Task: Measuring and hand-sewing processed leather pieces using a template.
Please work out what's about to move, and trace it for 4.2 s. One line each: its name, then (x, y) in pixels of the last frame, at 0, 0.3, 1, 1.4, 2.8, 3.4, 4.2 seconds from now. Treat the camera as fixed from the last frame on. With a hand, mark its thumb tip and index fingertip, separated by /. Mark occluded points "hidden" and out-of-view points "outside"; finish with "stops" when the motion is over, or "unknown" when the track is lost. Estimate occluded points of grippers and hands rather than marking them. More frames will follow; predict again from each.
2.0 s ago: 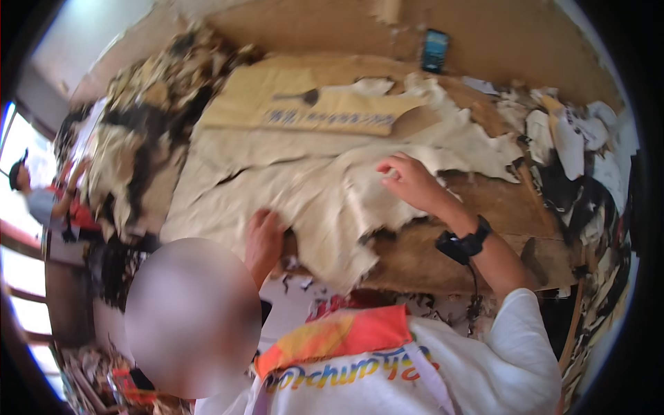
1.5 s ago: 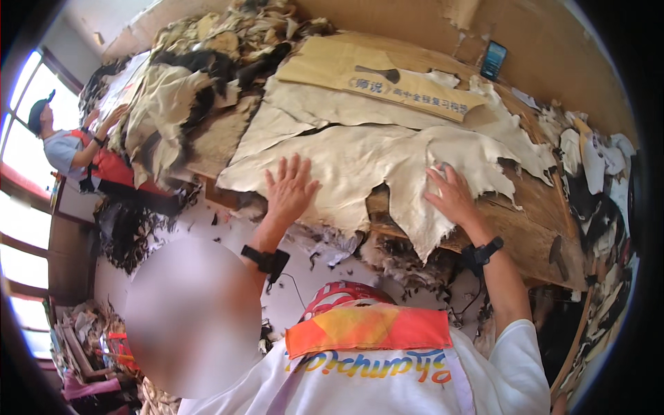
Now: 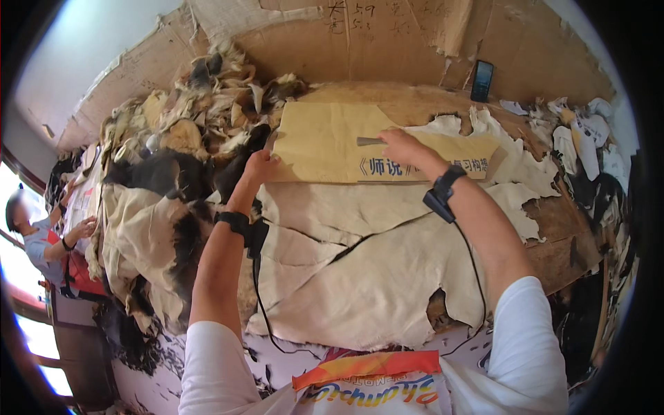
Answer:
tan and white paper template: (358, 145) (356, 149) (346, 129) (356, 206) (382, 200) (387, 199) (359, 155)
silver fan-shaped leather knife: (378, 141) (377, 142) (491, 122) (572, 222) (547, 247) (542, 235) hidden
left hand: (278, 160)/(272, 162) (284, 156)/(279, 149) (280, 186)/(285, 170) (262, 272)/(268, 262) (285, 321)/(291, 293) (274, 317)/(288, 301) (249, 144)/(246, 142)
right hand: (383, 152)/(381, 147) (379, 140)/(372, 139) (483, 129)/(488, 118) (565, 217)/(567, 208) (542, 245)/(546, 238) (539, 240)/(543, 228) (538, 243)/(539, 234)

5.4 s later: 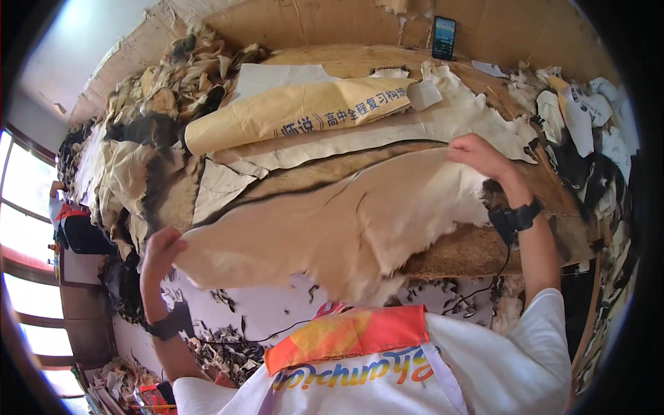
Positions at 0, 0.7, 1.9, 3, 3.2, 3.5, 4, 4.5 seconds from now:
cream leather piece with ragged edge: (337, 223) (328, 211) (316, 212) (337, 202) (334, 195) (338, 193) stops
left hand: (183, 246)/(182, 245) (264, 192)/(260, 187) (344, 247)/(335, 210) (297, 174)/(293, 168) (294, 178)/(289, 178) (333, 181)/(338, 155) stops
right hand: (446, 156)/(454, 161) (421, 153)/(430, 155) (322, 173)/(327, 166) (430, 153)/(437, 148) (421, 144)/(430, 140) (424, 146)/(430, 141) (423, 151)/(433, 146) (433, 140)/(440, 141)

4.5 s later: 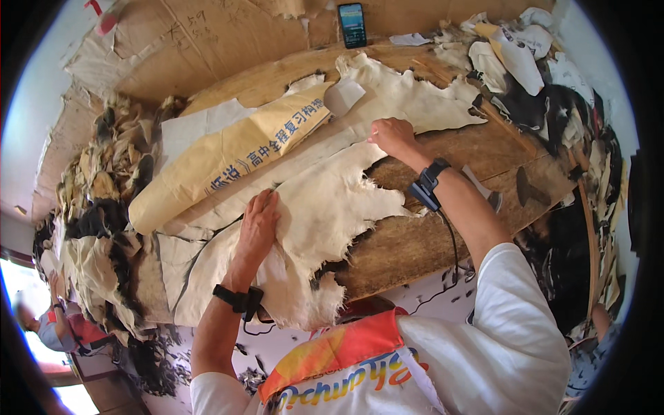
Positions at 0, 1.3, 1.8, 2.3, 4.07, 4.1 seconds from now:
cream leather piece with ragged edge: (293, 226) (269, 253) (297, 245) stops
tan and white paper template: (230, 156) (209, 179) (249, 195) (250, 177) (215, 153) (220, 149)
left hand: (275, 216)/(275, 195) (263, 265)/(250, 239) (270, 326)/(276, 304) (317, 193)/(317, 167) (204, 194)/(179, 176) (206, 190)/(182, 173)
right hand: (368, 139)/(376, 137) (228, 148)/(235, 139) (290, 233)/(288, 223) (369, 169)/(366, 159) (298, 51)/(299, 45) (302, 54)/(307, 52)

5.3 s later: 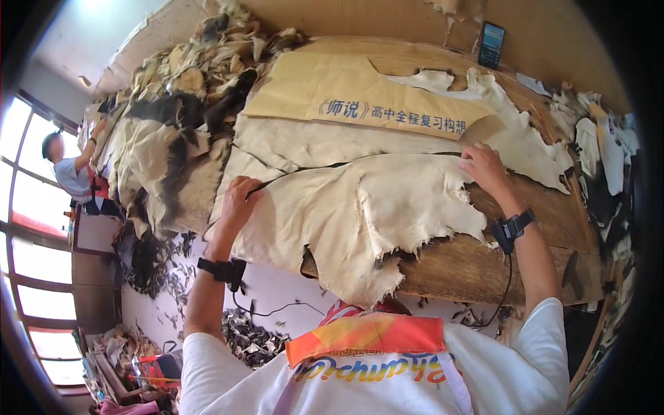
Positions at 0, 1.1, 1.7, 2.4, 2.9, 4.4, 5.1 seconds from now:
cream leather piece with ragged edge: (348, 207) (359, 203) (350, 205) (330, 213) (316, 218) (322, 213) (278, 234)
tan and white paper template: (353, 99) (353, 99) (353, 99) (353, 99) (353, 99) (346, 94) (342, 134)
left hand: (261, 193)/(259, 184) (239, 202)/(234, 203) (337, 220)/(340, 187) (333, 238)/(328, 207) (344, 240)/(335, 207) (365, 208)/(361, 178) (357, 287)/(385, 257)
right hand: (462, 166)/(467, 157) (454, 159)/(461, 158) (454, 157)/(463, 155) (344, 175)/(345, 161) (326, 173)/(332, 170) (376, 78)/(383, 75) (361, 202)/(363, 185)

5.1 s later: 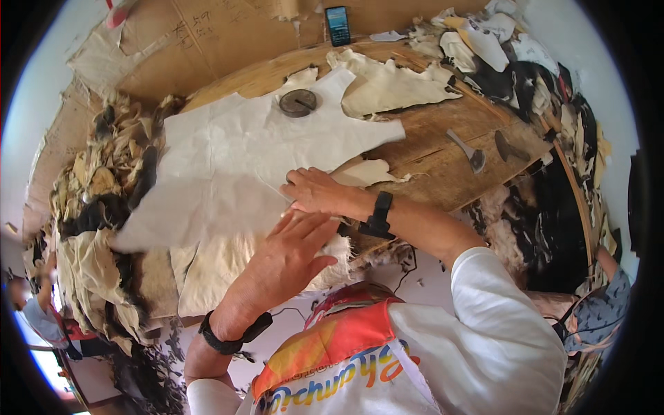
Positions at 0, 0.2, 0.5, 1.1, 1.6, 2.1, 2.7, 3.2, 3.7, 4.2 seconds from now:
cream leather piece with ragged edge: (239, 254) (239, 254) (239, 254) (347, 192) (348, 195) (283, 201) stops
tan and white paper template: (249, 161) (255, 164) (263, 158) (263, 158) (263, 158) (263, 158) (232, 185) (239, 137) (241, 125) (243, 123)
left hand: (329, 260)/(334, 221) (318, 240)/(321, 206) (329, 158)/(320, 136) (351, 161)/(341, 137) (353, 160)/(347, 139) (296, 205)/(297, 186) (278, 269)/(268, 247) (150, 166)/(149, 157) (244, 174)/(236, 151) (236, 164)/(227, 144)
right hand: (294, 204)/(287, 190) (315, 212)/(306, 195) (359, 139)/(361, 138) (349, 131)/(352, 128) (350, 123)/(354, 121) (394, 160)/(376, 143) (388, 131)/(381, 130) (326, 44)/(325, 39) (319, 109)/(319, 107) (423, 154)/(417, 150)

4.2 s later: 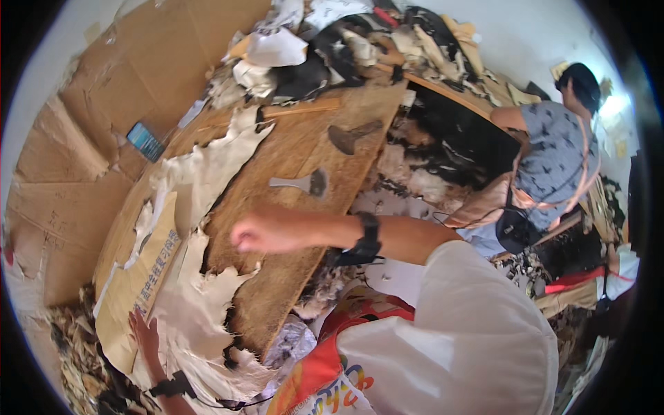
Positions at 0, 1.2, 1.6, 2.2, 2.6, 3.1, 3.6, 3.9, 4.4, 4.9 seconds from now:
silver fan-shaped leather knife: (301, 184) (301, 184) (301, 184) (301, 184) (301, 184) (301, 184) (306, 186) (289, 165) (304, 132) (285, 133)
length of white thread: hidden (414, 115) (357, 203) (286, 283) (251, 206) (293, 119) (313, 121) (314, 118) (321, 107) (212, 157)
left hand: (153, 323)/(137, 310) (320, 318)/(305, 299) (380, 216)/(372, 199) (273, 382)/(289, 379) (236, 387)/(251, 383) (221, 337)/(225, 328) (255, 345)/(251, 332) (254, 346)/(253, 335) (255, 341)/(253, 330) (236, 240)/(228, 215)
right hand: (246, 245)/(242, 242) (414, 104)/(415, 105) (349, 200)/(348, 195) (285, 100)/(281, 108) (290, 15)/(282, 14) outside (294, 188)/(292, 179) (289, 170)/(288, 162) (304, 132)/(303, 129) (210, 106)/(204, 118)

